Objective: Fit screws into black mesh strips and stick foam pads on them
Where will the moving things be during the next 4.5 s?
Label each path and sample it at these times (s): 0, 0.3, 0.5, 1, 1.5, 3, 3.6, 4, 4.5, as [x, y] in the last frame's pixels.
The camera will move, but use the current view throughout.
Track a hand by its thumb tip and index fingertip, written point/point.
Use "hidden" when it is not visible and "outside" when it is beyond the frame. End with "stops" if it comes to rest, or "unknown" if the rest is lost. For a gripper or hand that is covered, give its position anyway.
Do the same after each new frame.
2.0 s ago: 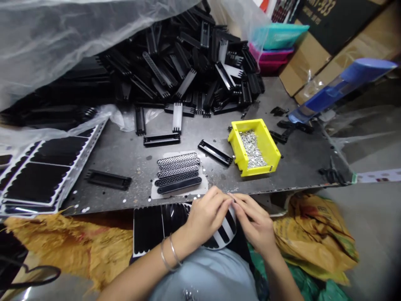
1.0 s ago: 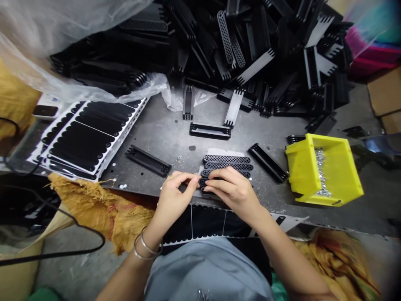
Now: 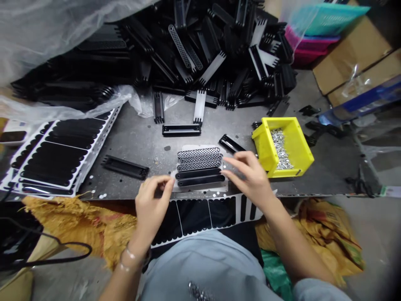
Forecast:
white backing sheet of black foam pads: [207, 215] [208, 218] [206, 230] [198, 216] [202, 216] [194, 208] [194, 208] [194, 208] [188, 212]
black foam pad: [248, 209] [248, 209] [248, 209] [248, 209] [250, 208] [191, 167] [196, 167] [199, 167] [199, 167]
black foam pad: [238, 209] [238, 209] [238, 209] [238, 209] [238, 209] [238, 209] [238, 209] [238, 209] [268, 190]
left hand: [172, 184]/[173, 187] [192, 215]/[190, 199] [182, 224]/[183, 218] [203, 183]/[219, 172] [217, 184]/[228, 179] [175, 165]/[178, 171] [179, 167]/[177, 173] [182, 172]/[183, 174] [218, 208]/[226, 203]
right hand: [228, 174]/[223, 166] [248, 212]/[239, 210] [252, 217]/[243, 219] [242, 192]/[239, 182] [245, 194]/[239, 192] [184, 170]/[181, 172] [212, 164]/[208, 163] [232, 173]/[226, 169] [257, 200]/[256, 192]

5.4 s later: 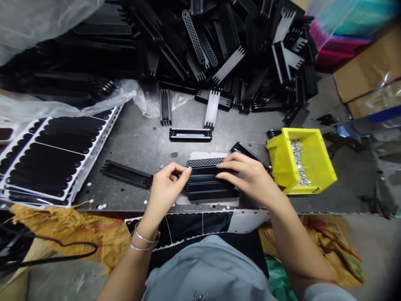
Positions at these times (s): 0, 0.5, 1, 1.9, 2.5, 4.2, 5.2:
white backing sheet of black foam pads: [200, 224] [200, 224] [204, 238] [203, 227] stops
black mesh strip: [127, 175] [127, 175] [127, 175] [127, 175] [127, 175] [127, 175] [197, 179]
black mesh strip: [190, 135] [190, 135] [190, 135] [190, 135] [190, 135] [190, 135] [218, 192]
black mesh strip: [246, 154] [246, 154] [246, 154] [246, 154] [246, 154] [252, 165] [255, 163]
black foam pad: hidden hidden [225, 240] [198, 164] [207, 163] hidden hidden
left hand: [191, 170]/[187, 176] [190, 173]/[188, 177] [218, 223]/[228, 220] [185, 159]/[190, 162] [190, 161]/[188, 166] [113, 256]/[119, 258] [201, 187]/[200, 176]
right hand: [217, 175]/[213, 171] [242, 177]/[235, 174] [262, 235]/[258, 233] [195, 167]/[192, 169] [225, 160]/[221, 161] [230, 177]/[224, 165] [239, 195]/[234, 183]

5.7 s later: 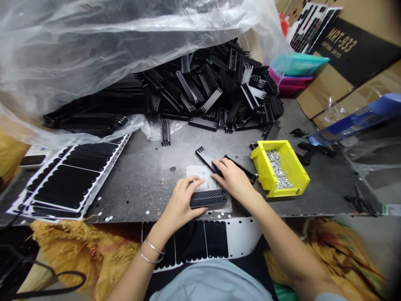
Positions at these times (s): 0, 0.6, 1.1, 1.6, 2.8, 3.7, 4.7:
black mesh strip: [241, 170] [206, 188] [206, 188] [204, 189] [211, 186] [206, 189] [206, 189]
black mesh strip: [209, 160] [208, 170] [204, 181] [201, 182] [209, 179] [204, 181] [204, 181]
black mesh strip: [165, 131] [165, 131] [165, 132] [193, 166] [207, 173] [202, 173] [202, 173]
pinch of small silver screws: hidden hidden hidden hidden [254, 168] [207, 188] [207, 188]
left hand: [207, 206]/[206, 180] [207, 206]/[196, 171] [210, 211]/[197, 174] [189, 166]/[188, 159] [207, 207]/[205, 169] [199, 182]/[203, 183] [181, 190]/[189, 178]
right hand: [217, 173]/[213, 164] [211, 171]/[204, 171] [167, 138]/[158, 141] [205, 167]/[202, 162] [247, 171]/[241, 169] [223, 179]/[215, 176] [223, 174]/[219, 173]

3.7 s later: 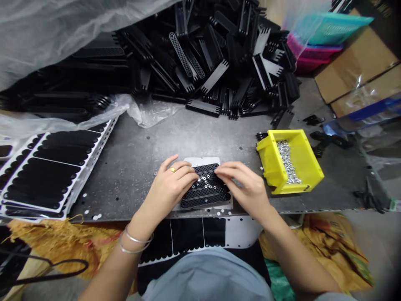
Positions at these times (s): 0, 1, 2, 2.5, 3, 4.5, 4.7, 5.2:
left hand: [196, 179]/[201, 180] [176, 186]/[185, 175] [174, 183]/[182, 177] [178, 182]/[187, 175] [188, 184]/[190, 182] [189, 186]/[193, 185] [180, 193]/[185, 192] [181, 198]/[186, 193]
right hand: [224, 177]/[215, 173] [224, 170]/[219, 168] [221, 168]/[217, 169] [212, 176]/[210, 174] [229, 183]/[221, 174] [216, 178]/[214, 178] [233, 187]/[223, 180] [230, 190]/[224, 182]

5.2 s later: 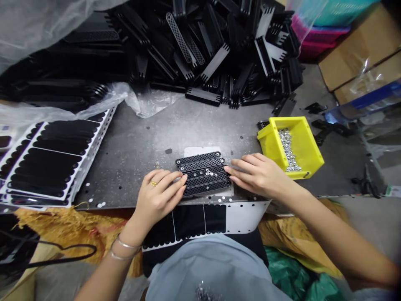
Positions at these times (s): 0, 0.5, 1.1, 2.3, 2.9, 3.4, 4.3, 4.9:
white backing sheet of black foam pads: [204, 220] [204, 220] [204, 220] [204, 220] [204, 220] [204, 220] [201, 219] [194, 220]
left hand: [182, 186]/[187, 180] [189, 182]/[191, 181] [187, 195]/[187, 187] [183, 194]/[188, 196] [182, 193]/[193, 198] [184, 193]/[186, 195] [228, 227]/[240, 219] [228, 233]/[232, 211]
right hand: [230, 177]/[224, 170] [231, 173]/[223, 169] [229, 177]/[226, 175] [217, 178]/[218, 180] [239, 192]/[225, 188] [234, 189]/[226, 186] [322, 148]/[313, 129] [264, 247]/[251, 245]

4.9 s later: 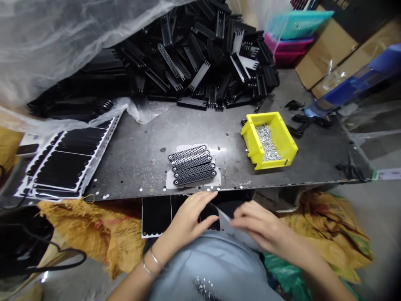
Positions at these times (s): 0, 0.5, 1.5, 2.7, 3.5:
white backing sheet of black foam pads: [191, 216] [188, 215] [199, 212] [199, 212] [204, 209]
black foam pad: [216, 216] [214, 208] [189, 184] [208, 178] [194, 178]
left hand: [215, 217]/[218, 196] [210, 191]/[210, 197] [173, 181]/[175, 186] [192, 181]/[195, 182] [201, 203]/[208, 197]
right hand: [244, 224]/[233, 223] [228, 208]/[220, 205] [185, 187]/[181, 185] [223, 177]/[219, 178] [212, 194]/[206, 186]

